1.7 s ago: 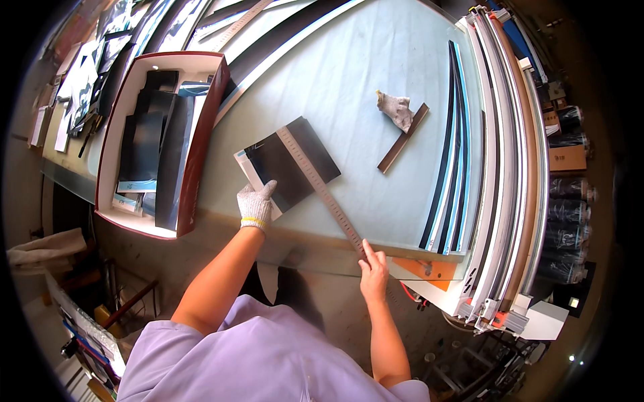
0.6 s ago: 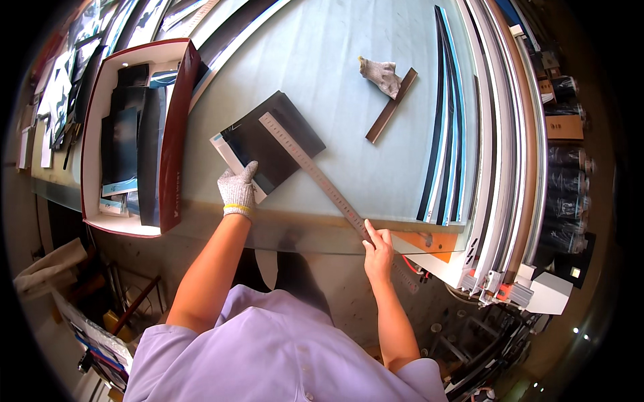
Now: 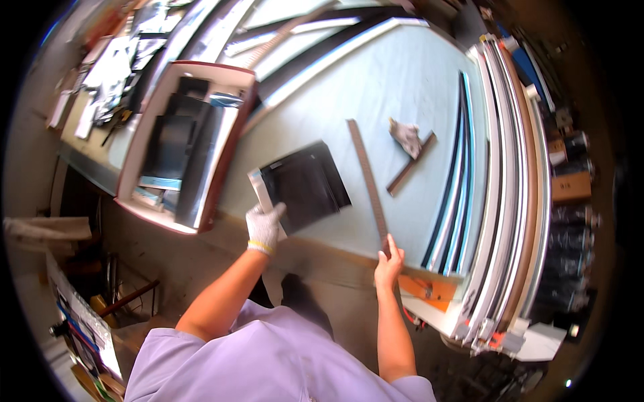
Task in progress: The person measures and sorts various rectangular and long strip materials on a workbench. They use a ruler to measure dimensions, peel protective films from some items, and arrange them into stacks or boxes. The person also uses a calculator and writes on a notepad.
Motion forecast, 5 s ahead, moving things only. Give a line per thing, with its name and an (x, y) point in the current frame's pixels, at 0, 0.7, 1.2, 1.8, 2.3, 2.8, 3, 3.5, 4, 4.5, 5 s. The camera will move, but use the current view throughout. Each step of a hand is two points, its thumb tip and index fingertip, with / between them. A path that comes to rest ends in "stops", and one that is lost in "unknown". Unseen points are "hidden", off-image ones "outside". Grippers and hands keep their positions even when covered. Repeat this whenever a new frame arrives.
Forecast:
stack of square black film sheets: (300, 188) (152, 136) (119, 72) stops
red cardboard box of film pieces: (186, 146) (190, 141) (220, 148) (204, 144) (132, 140) (76, 259) (85, 254) (106, 221) (101, 178) (123, 144) (133, 121)
left hand: (282, 205)/(279, 210) (115, 154)/(116, 158) (112, 121)/(114, 114) (148, 185)/(152, 168) (116, 210)/(111, 190) (103, 315)/(99, 306) (108, 299)/(104, 292) (124, 248)/(126, 242) (116, 207)/(114, 201) (113, 164)/(105, 154) (129, 137)/(125, 129)
right hand: (378, 253)/(392, 234) (202, 168)/(211, 155) (249, 202)/(266, 204) (252, 215)/(262, 213) (189, 227)/(219, 175) (108, 262)/(109, 234) (128, 258)/(134, 239) (163, 243)/(169, 232) (164, 188)/(171, 175) (163, 162)/(165, 156) (171, 125)/(171, 123)

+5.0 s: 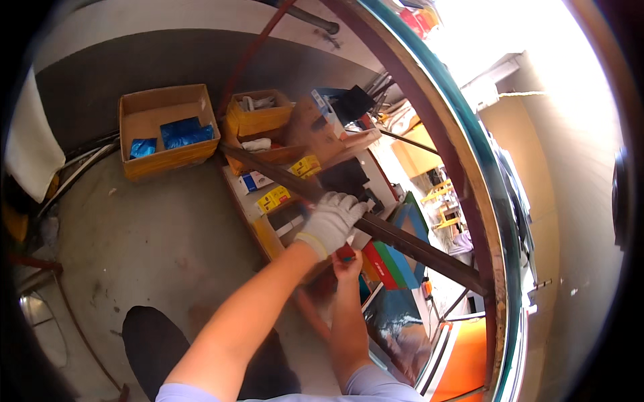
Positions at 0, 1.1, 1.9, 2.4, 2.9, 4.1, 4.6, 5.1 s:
red cardboard box of film pieces: (350, 193) (364, 175) hidden hidden hidden hidden hidden hidden
stack of wide black film strips: (507, 231) (507, 231) (507, 231) (507, 231) (507, 231) (507, 231) (494, 232) (486, 235)
pile of shiny film offcuts: (507, 225) (507, 225) (507, 225) (507, 225) (506, 213) (490, 186) (474, 171) (471, 165)
left hand: (357, 227)/(369, 208) (352, 228)/(360, 207) (276, 258)/(268, 254) (506, 327)/(513, 286) (504, 218)/(505, 210) (506, 199)/(513, 188) (482, 183)/(485, 177) (507, 270)/(513, 249)
right hand: (356, 249)/(351, 242) (311, 249)/(311, 249) (257, 317)/(258, 325) (520, 292)/(518, 301) (515, 231)/(507, 238) (499, 201)/(495, 204) (502, 291)/(505, 295) (490, 304)/(490, 308)

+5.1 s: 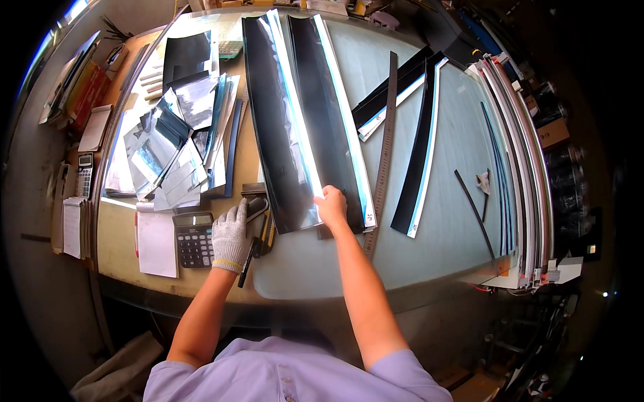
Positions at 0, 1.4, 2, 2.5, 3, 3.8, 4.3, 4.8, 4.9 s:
grey knit work glove: (483, 182) (483, 182) (483, 182) (494, 195) (454, 261) (411, 351) (413, 334) (397, 324) (416, 304)
left hand: (247, 226)/(242, 200) (303, 276)/(295, 275) (298, 265)/(293, 273) (418, 273)/(414, 274) (458, 267)/(451, 249) (413, 332)/(423, 316) (419, 327)/(413, 315) (419, 310)/(416, 300) (410, 307)/(412, 294)
right hand: (315, 198)/(323, 198) (376, 273)/(382, 280) (450, 239)/(455, 241) (479, 184)/(479, 182) (447, 264)/(451, 261) (465, 259)/(458, 268) (418, 343)/(413, 311) (428, 317)/(404, 307) (442, 297)/(421, 287)

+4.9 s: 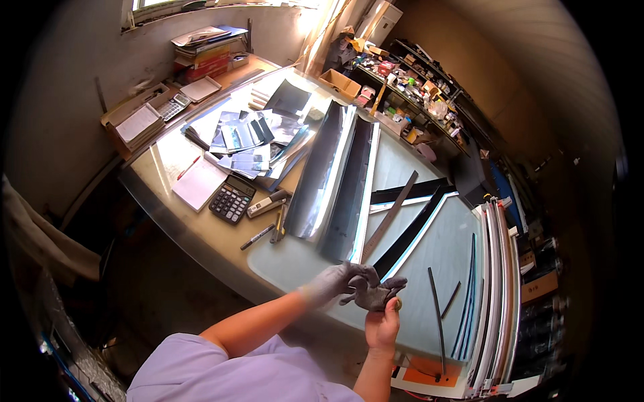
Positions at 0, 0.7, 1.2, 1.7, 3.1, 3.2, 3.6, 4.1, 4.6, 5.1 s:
grey knit work glove: (372, 291) (360, 280) (352, 277) (385, 292) hidden hidden hidden hidden hidden hidden
long steel ruler: (385, 223) (385, 223) (385, 223) (385, 223) (385, 223) (385, 223) (376, 233) (366, 249) (365, 253) (297, 169)
left hand: (368, 288)/(370, 287) (337, 255)/(337, 248) (370, 300)/(365, 291) (389, 318)/(388, 316) (370, 315)/(364, 318) (366, 315)/(362, 317) (324, 299)/(320, 282) (292, 333)/(291, 316) (306, 328)/(296, 323) (242, 271)/(231, 270)
right hand: (393, 298)/(378, 287) (375, 294)/(377, 288) (376, 299)/(361, 285) (384, 290)/(381, 273) (365, 288)/(367, 295) (364, 289)/(369, 298) (363, 311)/(362, 319) (367, 313)/(364, 318) (369, 305)/(367, 312) (325, 252)/(329, 249)

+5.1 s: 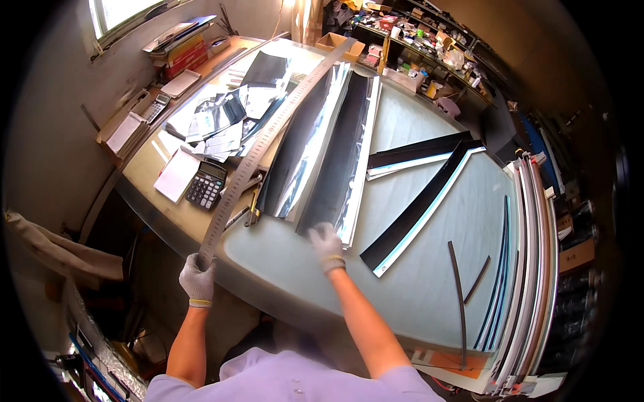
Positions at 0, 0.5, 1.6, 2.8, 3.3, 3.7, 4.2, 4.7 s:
short steel ruler: (461, 301) (461, 301) (461, 301) (461, 301) (461, 301) (460, 300) (452, 318) (339, 301)
stack of wide black film strips: (305, 141) (304, 139) (321, 151) stops
stack of wide black film strips: (344, 159) (344, 159) (367, 166) stops
narrow black film strip: (423, 209) (423, 209) (423, 209) (453, 197) stops
narrow black film strip: (419, 155) (419, 155) (419, 155) (431, 169) (443, 179) (437, 181) stops
left hand: (213, 259)/(202, 258) (230, 225)/(217, 224) (261, 212)/(251, 215) (408, 204)/(407, 176) (420, 225)/(412, 216) (373, 306)/(361, 306) (381, 310)/(369, 309) (319, 289)/(333, 274)
right hand: (312, 231)/(320, 226) (296, 204)/(299, 208) (370, 258)/(376, 264) (414, 258)/(423, 249) (422, 254)/(429, 256) (460, 337)/(463, 341) (419, 373)/(425, 373) (393, 346)/(397, 339)

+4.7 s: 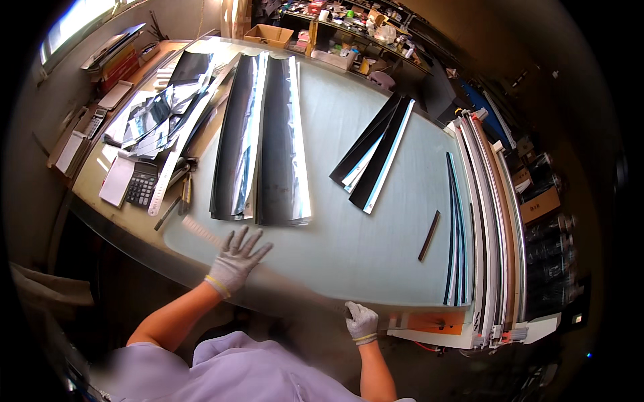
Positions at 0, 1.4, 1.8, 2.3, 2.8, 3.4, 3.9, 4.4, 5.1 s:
short steel ruler: (270, 269) (205, 204) stops
stack of wide black film strips: (283, 139) (293, 162) (295, 161) (292, 162) (291, 163) (295, 160) (287, 165) (288, 162) (284, 159)
narrow black film strip: (382, 156) (382, 156) (382, 156) (382, 156) (382, 156) (387, 148) (378, 140) (396, 156) (432, 189)
narrow black film strip: (364, 146) (364, 146) (364, 146) (364, 146) (364, 146) (364, 146) (363, 136) (381, 154) (414, 184)
left hand: (253, 263)/(261, 245) (218, 209)/(205, 201) (209, 198)/(203, 193) (202, 199)/(197, 198) (261, 242)/(251, 238) (251, 241)/(245, 236) (244, 242)/(237, 234) stops
right hand: (348, 312)/(350, 304) (316, 241)/(316, 246) (312, 240)/(315, 248) (310, 246)/(312, 247) (297, 249)/(299, 253) (366, 191)/(370, 192) (332, 172)/(360, 177) (377, 198)/(383, 202) (430, 247)/(440, 244)

